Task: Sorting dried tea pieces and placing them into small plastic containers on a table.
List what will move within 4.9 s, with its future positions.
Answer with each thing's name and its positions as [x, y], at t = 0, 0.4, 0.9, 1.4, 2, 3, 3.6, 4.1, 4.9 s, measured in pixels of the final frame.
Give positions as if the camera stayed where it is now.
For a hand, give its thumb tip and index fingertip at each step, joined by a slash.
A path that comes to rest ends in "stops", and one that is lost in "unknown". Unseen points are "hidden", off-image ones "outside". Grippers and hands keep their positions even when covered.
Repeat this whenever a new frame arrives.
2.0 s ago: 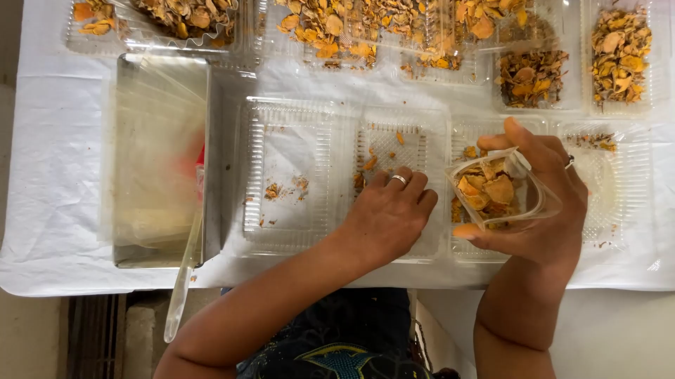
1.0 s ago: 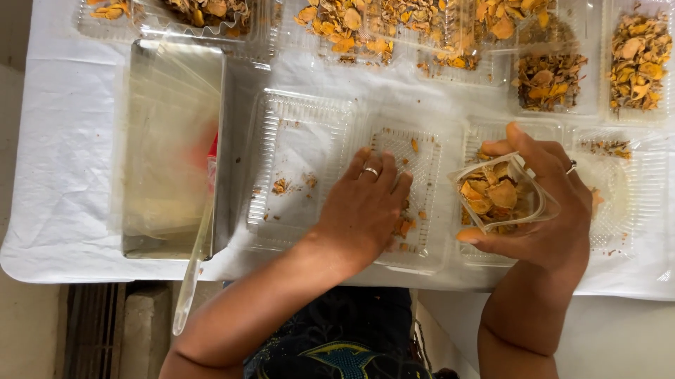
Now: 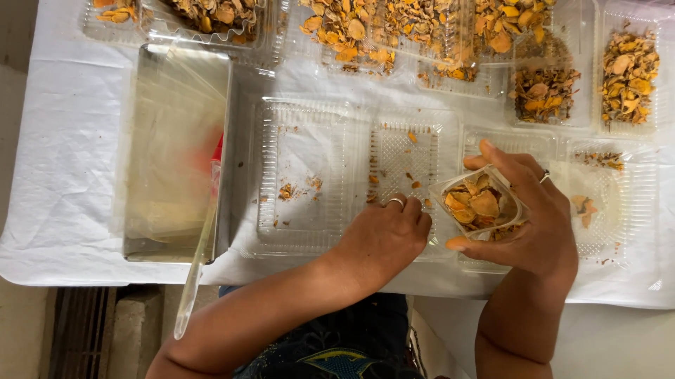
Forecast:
small clear zip pouch of dried tea pieces: [479, 203] [479, 205] [473, 210] [463, 212] [500, 208] [497, 202] [490, 205] [486, 208] [484, 210]
bunch of dried orange tea slices: [413, 226] [420, 223] [468, 212] [452, 207] hidden hidden hidden hidden hidden
left hand: [403, 224]/[409, 230] [392, 215]/[414, 210] [447, 220]/[467, 195] [430, 211]/[442, 156] [460, 199]/[456, 132] [382, 228]/[391, 220] [378, 239]/[386, 227] [393, 234]/[403, 237] [405, 231]/[402, 235]
right hand: [447, 246]/[486, 146] [449, 247]/[487, 147] [439, 246]/[471, 151] [436, 257]/[470, 158] [459, 248]/[523, 152] [456, 243]/[521, 143] [449, 247]/[513, 147] [448, 249]/[505, 149] [449, 255]/[503, 156]

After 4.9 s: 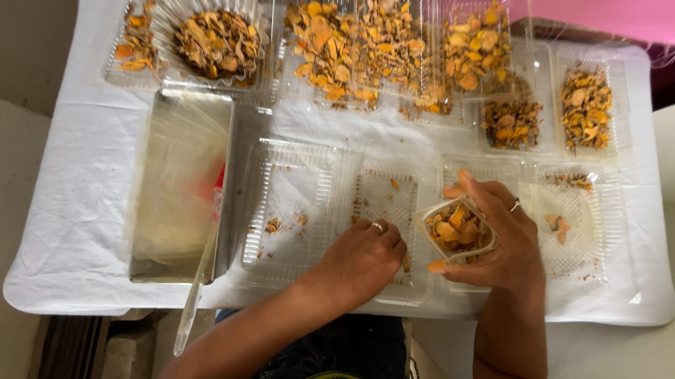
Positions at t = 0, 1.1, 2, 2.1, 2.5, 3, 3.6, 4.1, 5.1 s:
small clear zip pouch of dried tea pieces: [457, 228] [448, 233] [435, 238] [434, 241] [430, 243] [433, 235] [424, 222] [437, 225] [455, 217]
left hand: [392, 253]/[390, 256] [377, 256]/[383, 255] [370, 262]/[380, 247] [368, 266]/[381, 251] [369, 258]/[380, 250] [374, 264]/[379, 262] [355, 251]/[366, 250] [407, 233]/[424, 214] [384, 236]/[422, 215]
right hand: [430, 272]/[469, 180] [423, 273]/[453, 184] [416, 278]/[436, 190] [416, 279]/[437, 192] [416, 283]/[431, 193] [414, 273]/[434, 186] [410, 266]/[425, 177] [411, 259]/[427, 177] [428, 261]/[462, 171]

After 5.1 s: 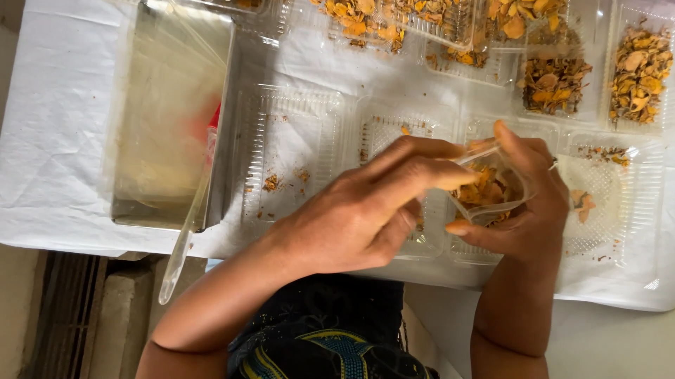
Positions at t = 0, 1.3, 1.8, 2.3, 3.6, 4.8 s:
small clear zip pouch of dried tea pieces: [488, 186] [491, 173] [487, 171] [488, 176] [483, 171] [482, 174]
left hand: [406, 200]/[463, 180] [379, 229]/[384, 224] [384, 221]/[399, 220] [399, 231]/[415, 220] [395, 193]/[402, 178] [374, 242]/[405, 253]
right hand: [449, 232]/[506, 132] [448, 212]/[519, 124] [445, 206]/[511, 123] [446, 209]/[510, 125] [444, 205]/[505, 123] [443, 207]/[504, 121]

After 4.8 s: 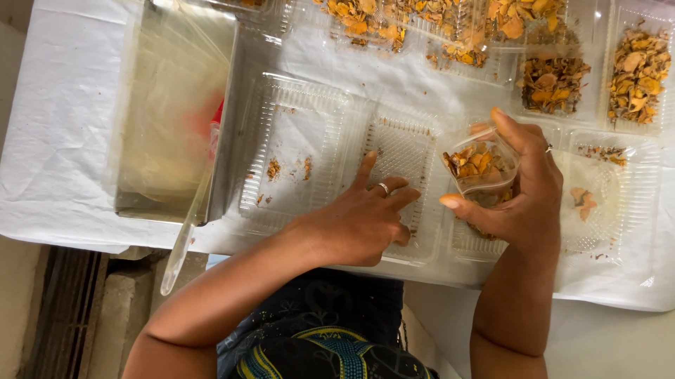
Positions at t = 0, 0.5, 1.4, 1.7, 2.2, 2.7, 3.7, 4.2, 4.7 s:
small clear zip pouch of dried tea pieces: [480, 168] [479, 171] [476, 175] [474, 174] [472, 175] [466, 186] [467, 185] [468, 183] [463, 186]
left hand: [374, 237]/[405, 248] [376, 212]/[387, 199] [393, 231]/[380, 192] [374, 227]/[383, 208] [378, 225]/[385, 228] [409, 180]/[421, 204] [394, 227]/[399, 227] [377, 224]/[379, 230] [377, 223]/[386, 233]
right hand: [442, 201]/[501, 116] [443, 205]/[503, 121] [439, 208]/[495, 124] [438, 209]/[493, 124] [438, 210]/[488, 125] [430, 226]/[470, 138] [433, 225]/[486, 136] [434, 223]/[484, 133] [433, 224]/[475, 136]

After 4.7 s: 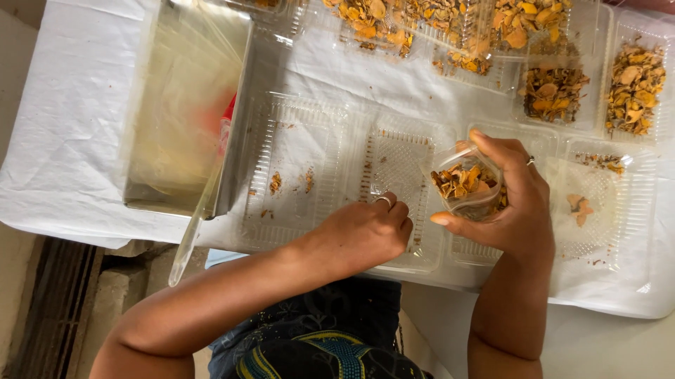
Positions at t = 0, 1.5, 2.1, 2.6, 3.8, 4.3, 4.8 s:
small clear zip pouch of dried tea pieces: [466, 184] [458, 198] [451, 198] [458, 198] [478, 187] [472, 191] [471, 207]
left hand: [381, 219]/[389, 230] [367, 225]/[369, 227] [383, 218]/[398, 224] [418, 197]/[429, 176] [396, 235]/[397, 239] [396, 225]/[405, 223] [428, 210]/[455, 190]
right hand: [436, 221]/[479, 136] [428, 245]/[467, 153] [427, 244]/[459, 152] [430, 247]/[468, 153] [440, 218]/[491, 146] [438, 221]/[484, 147] [435, 251]/[507, 152]

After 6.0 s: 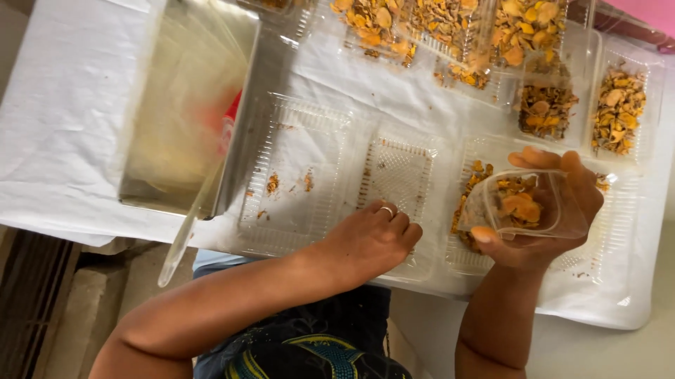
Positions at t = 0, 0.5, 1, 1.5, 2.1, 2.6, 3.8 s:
small clear zip pouch of dried tea pieces: [519, 205] [512, 211] [489, 220] [489, 223] [482, 223] [483, 225] [491, 261]
left hand: [388, 230]/[397, 240] [395, 233]/[401, 238] [474, 233]/[489, 246] [363, 239]/[367, 231] [352, 245]/[366, 236] [355, 252]/[367, 239] [459, 293]/[485, 265]
right hand: [474, 233]/[577, 159] [466, 243]/[558, 164] [447, 241]/[496, 188] [444, 257]/[525, 184] [435, 257]/[516, 176] [439, 260]/[515, 186] [529, 282]/[512, 202]

